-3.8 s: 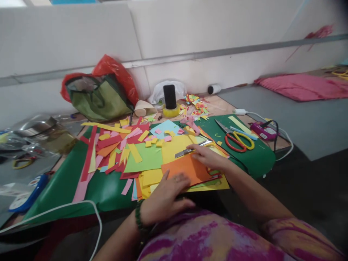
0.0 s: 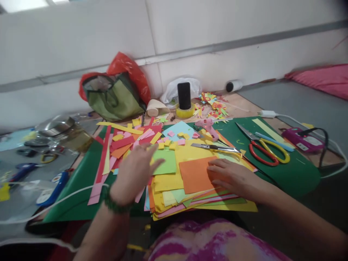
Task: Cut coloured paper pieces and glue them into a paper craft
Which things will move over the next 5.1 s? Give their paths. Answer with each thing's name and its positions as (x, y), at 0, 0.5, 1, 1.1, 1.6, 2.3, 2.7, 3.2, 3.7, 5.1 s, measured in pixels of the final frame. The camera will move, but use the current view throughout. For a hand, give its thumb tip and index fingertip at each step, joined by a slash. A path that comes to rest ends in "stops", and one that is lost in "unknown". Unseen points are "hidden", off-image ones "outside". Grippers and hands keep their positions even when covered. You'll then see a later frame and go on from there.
round lid with red pattern: hidden hidden (139, 104) (137, 102) (198, 170) (198, 174) (199, 174) (200, 165) (204, 173) (201, 170)
light blue pen: (274, 141) (274, 141) (274, 141) (274, 141) (274, 141) (274, 141) (274, 141) (274, 141) (274, 141) (274, 132)
left hand: (165, 159)/(160, 147) (165, 125)/(157, 121) (142, 102)/(145, 103) (142, 101)/(146, 101) (201, 180)/(198, 167) (191, 173)/(194, 159) (200, 185)/(204, 177) (201, 175)/(203, 162) (206, 183)/(208, 175) (216, 218)/(210, 179)
right hand: (212, 180)/(206, 173) (212, 179)/(206, 171) (211, 179)/(206, 171) (212, 179)/(206, 171) (212, 180)/(207, 170) (212, 179)/(207, 169) (212, 179)/(207, 170) (214, 181)/(208, 166) (213, 182)/(208, 168) (276, 137)/(280, 136)

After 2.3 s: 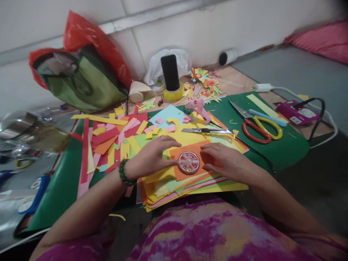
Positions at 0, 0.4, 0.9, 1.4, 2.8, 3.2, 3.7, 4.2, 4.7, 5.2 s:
round lid with red pattern: (189, 162) (191, 162) (190, 152) (196, 159) (193, 157) (194, 160) stops
light blue pen: (268, 117) (268, 117) (268, 117) (268, 117) (270, 108) (247, 140) (287, 146) (208, 132) (181, 142) (189, 139)
left hand: (181, 163)/(183, 147) (192, 173)/(196, 164) (192, 163)/(193, 149) (198, 170)/(200, 162) (208, 204)/(202, 165) (207, 162)/(204, 141) (179, 172)/(179, 176) (194, 177)/(193, 167) (204, 185)/(193, 164) (204, 186)/(194, 163)
right hand: (204, 165)/(199, 155) (204, 165)/(199, 156) (206, 166)/(199, 152) (205, 167)/(200, 154) (271, 113)/(274, 112) (248, 143)/(244, 144) (275, 149)/(273, 145) (199, 134)/(202, 137) (172, 141)/(182, 147) (182, 138)/(191, 144)

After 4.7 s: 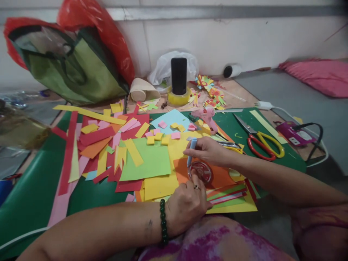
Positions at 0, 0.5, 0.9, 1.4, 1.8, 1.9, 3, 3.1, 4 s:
light blue pen: (191, 154) (199, 151) (206, 149) (235, 183) (234, 229) (220, 225) (191, 198) (194, 201) (219, 210)
left hand: (210, 203)/(199, 178) (210, 204)/(199, 176) (209, 207)/(198, 176) (210, 208)/(198, 176) (220, 174)/(202, 168) (220, 169)/(203, 170) unknown
right hand: (181, 152)/(190, 158) (192, 149)/(199, 156) (199, 148)/(202, 151) (224, 179)/(222, 178) (217, 216)/(213, 213) (209, 216)/(205, 212) (193, 189)/(187, 189) (193, 196)/(191, 197) (210, 205)/(207, 204)

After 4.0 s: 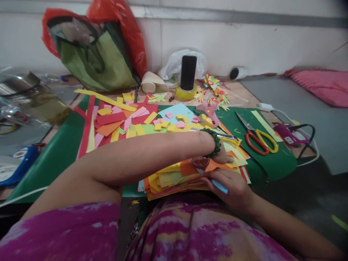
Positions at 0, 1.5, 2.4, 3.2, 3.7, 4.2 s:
light blue pen: (213, 181) (235, 156) (226, 153) (224, 152) (233, 159) (230, 159)
left hand: (231, 162)/(216, 155) (209, 117)/(223, 122) (222, 130)/(222, 119) (246, 126)/(236, 112) (257, 143)/(250, 130) (245, 136)/(233, 118)
right hand: (206, 178)/(203, 179) (227, 153)/(226, 154) (220, 153)/(217, 152) (235, 155)/(218, 161) (248, 167)/(228, 163) (250, 166)/(231, 173)

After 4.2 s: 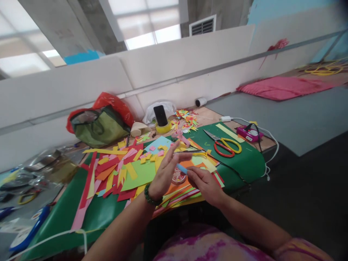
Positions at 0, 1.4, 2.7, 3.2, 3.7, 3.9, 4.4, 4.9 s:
light blue pen: (184, 170) (206, 149) stops
left hand: (176, 152)/(179, 141) (165, 149)/(165, 139) (170, 171)/(165, 165) (169, 165)/(164, 165) (168, 166)/(164, 165) stops
right hand: (187, 170)/(187, 181) (190, 179)/(191, 179) (191, 180)/(188, 169) (189, 134)/(190, 131) (194, 133)/(195, 134) (193, 138)/(194, 138) (188, 135)/(189, 133) (200, 121)/(201, 119)

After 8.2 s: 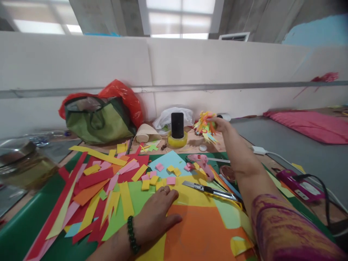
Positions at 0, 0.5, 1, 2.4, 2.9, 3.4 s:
bunch of colourful paper scraps: (206, 126) (207, 124) (208, 121) (344, 73) (228, 115) (218, 120)
left hand: (178, 217)/(177, 204) (178, 219)/(177, 203) (179, 218)/(176, 204) (193, 119)/(188, 132) (179, 130)/(171, 151) (188, 137)/(180, 157)

